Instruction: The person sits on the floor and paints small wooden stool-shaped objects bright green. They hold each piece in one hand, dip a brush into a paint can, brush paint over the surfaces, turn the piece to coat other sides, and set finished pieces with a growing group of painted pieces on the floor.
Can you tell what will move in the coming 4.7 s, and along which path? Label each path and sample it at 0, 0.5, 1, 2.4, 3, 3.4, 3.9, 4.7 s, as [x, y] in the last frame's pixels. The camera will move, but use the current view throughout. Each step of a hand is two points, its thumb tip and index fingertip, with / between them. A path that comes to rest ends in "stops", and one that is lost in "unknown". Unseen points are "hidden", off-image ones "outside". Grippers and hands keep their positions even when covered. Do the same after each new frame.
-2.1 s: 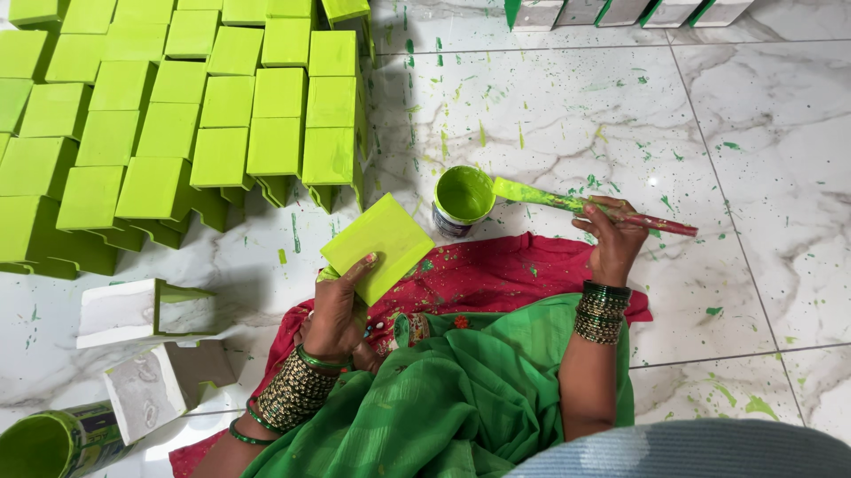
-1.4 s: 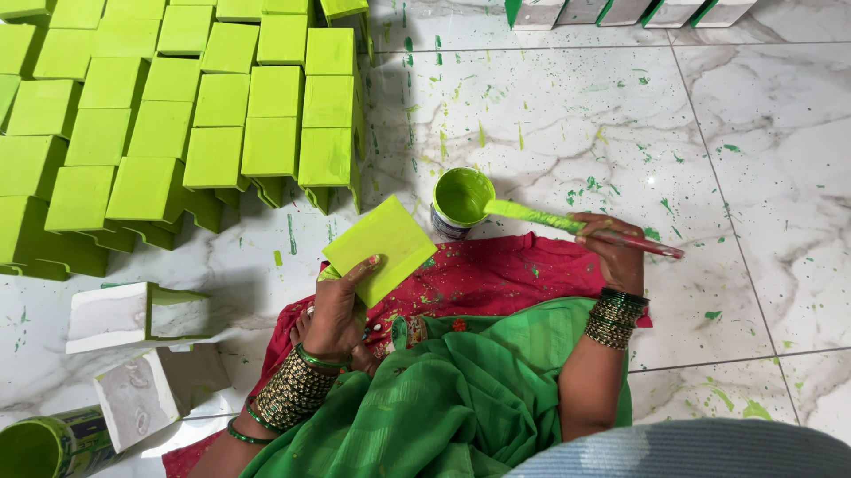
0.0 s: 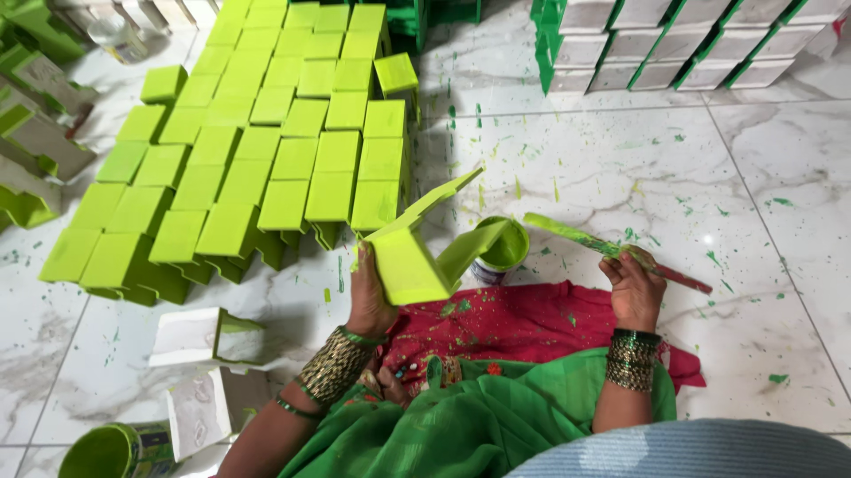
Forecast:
small lime-green wooden stool: [423, 255] [428, 270] [428, 271] [432, 278] [429, 278] [430, 281] [430, 278] [441, 282]
paint-covered brush with red handle: [614, 251] [643, 249] [579, 285] [593, 294] [552, 315] [542, 323] [552, 322] [554, 327]
left hand: [362, 244]/[387, 230] [362, 260]/[400, 247] [363, 265]/[399, 250] [364, 270]/[399, 261] [364, 273]/[399, 259] [366, 274]/[401, 260] [366, 270]/[401, 258] [372, 272]/[410, 264]
right hand: [627, 256]/[630, 248] [663, 258]/[665, 247] [582, 300]/[597, 283] [598, 303]/[613, 292] [555, 330]/[576, 319] [547, 343]/[567, 328] [558, 338]/[580, 323] [567, 345]/[586, 330]

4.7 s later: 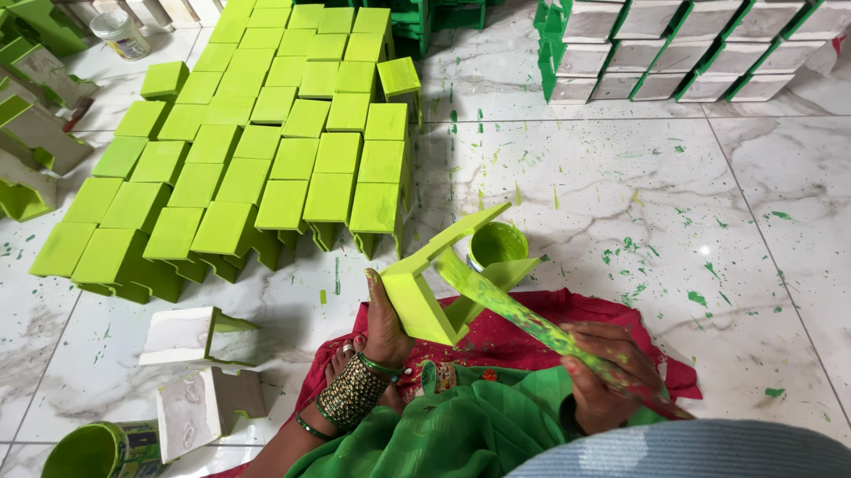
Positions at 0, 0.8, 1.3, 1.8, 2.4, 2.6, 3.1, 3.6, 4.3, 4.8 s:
small lime-green wooden stool: [439, 287] [438, 285] [437, 286] [430, 279] [411, 274] [399, 269] [386, 298] [394, 301] [400, 298] [400, 297]
paint-covered brush with red handle: [553, 336] [550, 330] [523, 345] [526, 347] [603, 335] [626, 309] [527, 263] [535, 263] [574, 274] [573, 274]
left hand: [370, 275]/[408, 268] [373, 269]/[412, 271] [376, 269]/[419, 260] [368, 265]/[407, 255] [347, 267]/[388, 253] [334, 273]/[371, 255] [328, 295]/[357, 281] [338, 294]/[366, 284] [344, 291]/[375, 279] [345, 291]/[374, 278]
right hand: [566, 355]/[585, 340] [570, 355]/[586, 335] [554, 377]/[567, 361] [553, 368]/[564, 351] [618, 358]/[631, 344] [609, 306]/[612, 301] [513, 262]/[521, 255] [522, 260]/[531, 255] [573, 274]/[571, 268] [574, 273]/[570, 266]

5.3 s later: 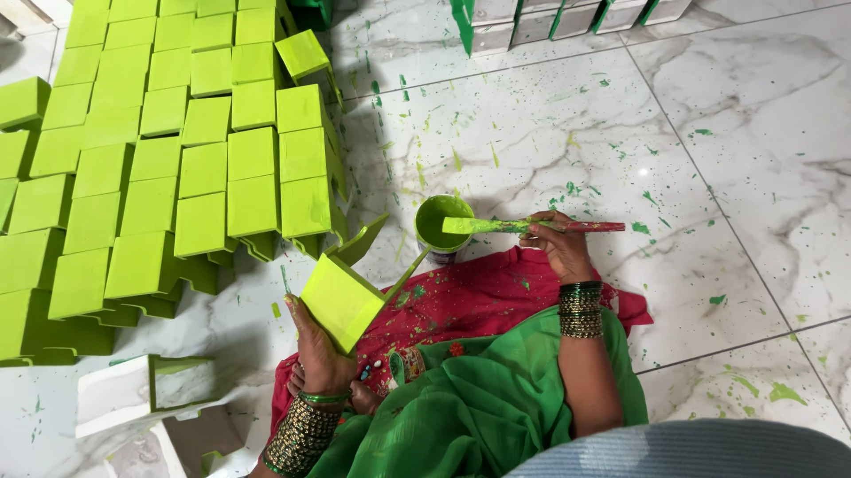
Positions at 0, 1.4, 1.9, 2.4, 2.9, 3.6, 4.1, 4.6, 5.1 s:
small lime-green wooden stool: [350, 292] [338, 280] [329, 278] [332, 278] [336, 280] [336, 279] [335, 279] [340, 275] [341, 273]
paint-covered brush with red handle: [533, 227] [578, 220] [551, 264] [555, 270] [547, 272] [565, 262] [566, 260] [557, 283] [538, 316]
left hand: [287, 302]/[318, 280] [267, 302]/[304, 274] [253, 306]/[290, 271] [255, 306]/[292, 274] [260, 304]/[297, 274] [259, 305]/[298, 275] [262, 308]/[299, 277] [264, 302]/[300, 270] [264, 299]/[301, 267]
right hand: [535, 227]/[534, 219] [589, 214]/[589, 210] [556, 277]/[565, 254] [555, 281]/[562, 263] [545, 283]/[553, 264] [552, 267]/[560, 253] [551, 261]/[560, 248] [546, 287]/[558, 274] [538, 321]/[555, 308]

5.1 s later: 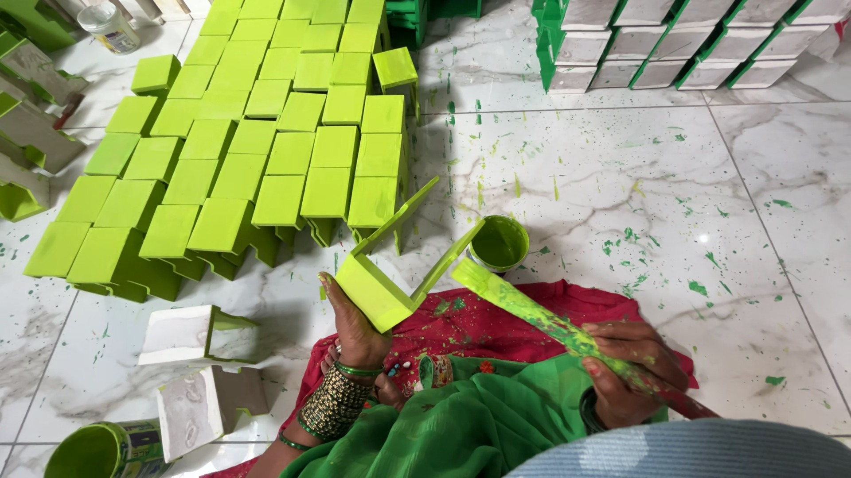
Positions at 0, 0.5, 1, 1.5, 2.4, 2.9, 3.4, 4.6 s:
small lime-green wooden stool: [394, 271] [393, 268] [388, 262] [392, 263] [418, 279] [411, 278] [407, 279] [417, 306]
paint-covered brush with red handle: [582, 345] [587, 329] [557, 343] [568, 338] [574, 352] [589, 359] [621, 346] [529, 262]
left hand: [322, 279]/[358, 258] [326, 280]/[359, 257] [322, 276]/[360, 255] [327, 274]/[362, 251] [356, 270]/[392, 262] [346, 270]/[384, 257] [343, 271]/[382, 257] [407, 310]/[408, 298]
right hand: [581, 350]/[601, 340] [590, 349]/[605, 326] [569, 355]/[584, 341] [587, 359]/[602, 343] [595, 359]/[608, 347] [601, 371]/[614, 358] [615, 353]/[628, 339] [517, 264]/[522, 255]

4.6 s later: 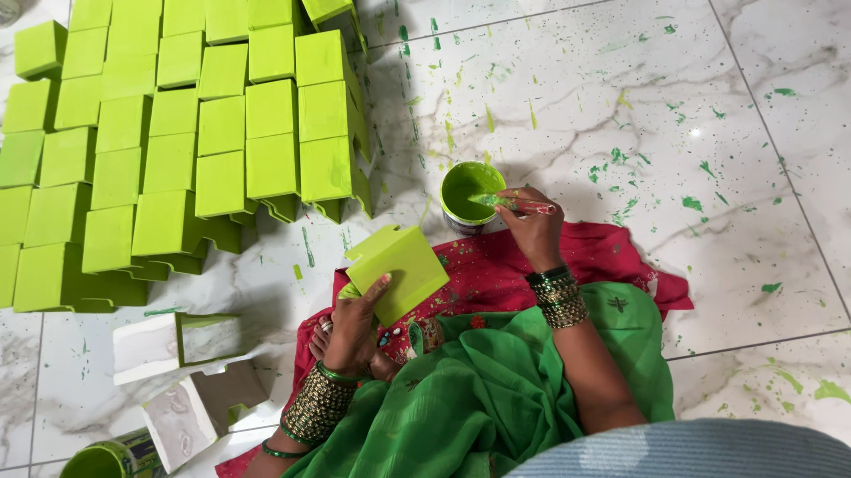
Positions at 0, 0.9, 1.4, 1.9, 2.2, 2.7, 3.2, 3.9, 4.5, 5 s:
small lime-green wooden stool: [396, 272] [411, 273] [395, 237] [394, 231] [396, 224] [406, 224] [405, 227] [390, 222] [392, 222] [397, 224]
paint-covered brush with red handle: [512, 203] [587, 186] [578, 194] [579, 194] [599, 187] [568, 242] [549, 261] [562, 305] [574, 297] [554, 257]
left hand: [385, 279]/[386, 264] [406, 281]/[407, 263] [411, 285]/[408, 271] [412, 287]/[410, 274] [423, 293]/[420, 282] [419, 302]/[425, 272] [415, 303]/[426, 274] [412, 304]/[415, 273] stops
right hand: [498, 207]/[503, 196] [594, 185]/[596, 175] [577, 199]/[579, 185] [577, 199]/[579, 183] [601, 192]/[611, 178] [562, 260]/[589, 236] [537, 275]/[561, 253] [547, 309]/[558, 300] [546, 293]/[562, 278] [531, 257]/[549, 241]

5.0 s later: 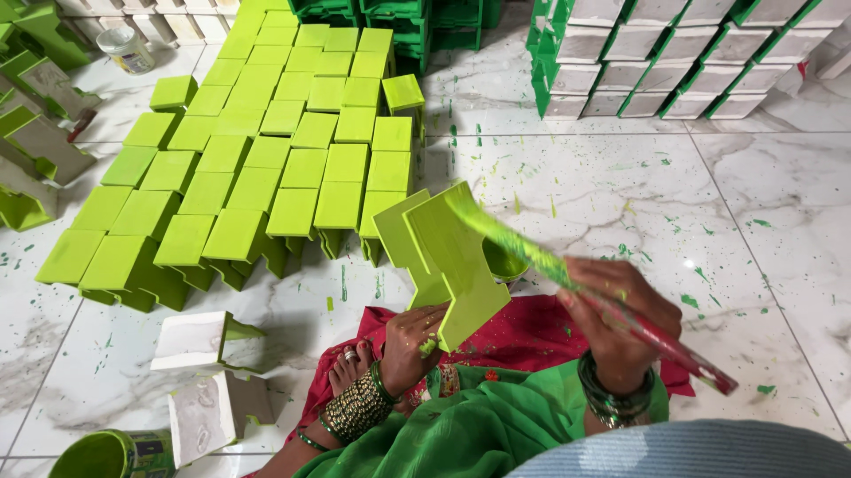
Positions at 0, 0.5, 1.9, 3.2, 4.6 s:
small lime-green wooden stool: [445, 266] [445, 264] [440, 257] [433, 256] [420, 251]
paint-covered brush with red handle: [582, 289] [591, 290] [599, 339] [628, 339] [612, 338]
left hand: [445, 343]/[457, 311] [447, 341]/[457, 312] [447, 336]/[456, 306] [442, 334]/[448, 304] [444, 323]/[443, 307]
right hand: [564, 290]/[581, 275] [574, 294]/[596, 276] [568, 331]/[579, 317] [597, 333]/[605, 314] [579, 334]/[594, 319]

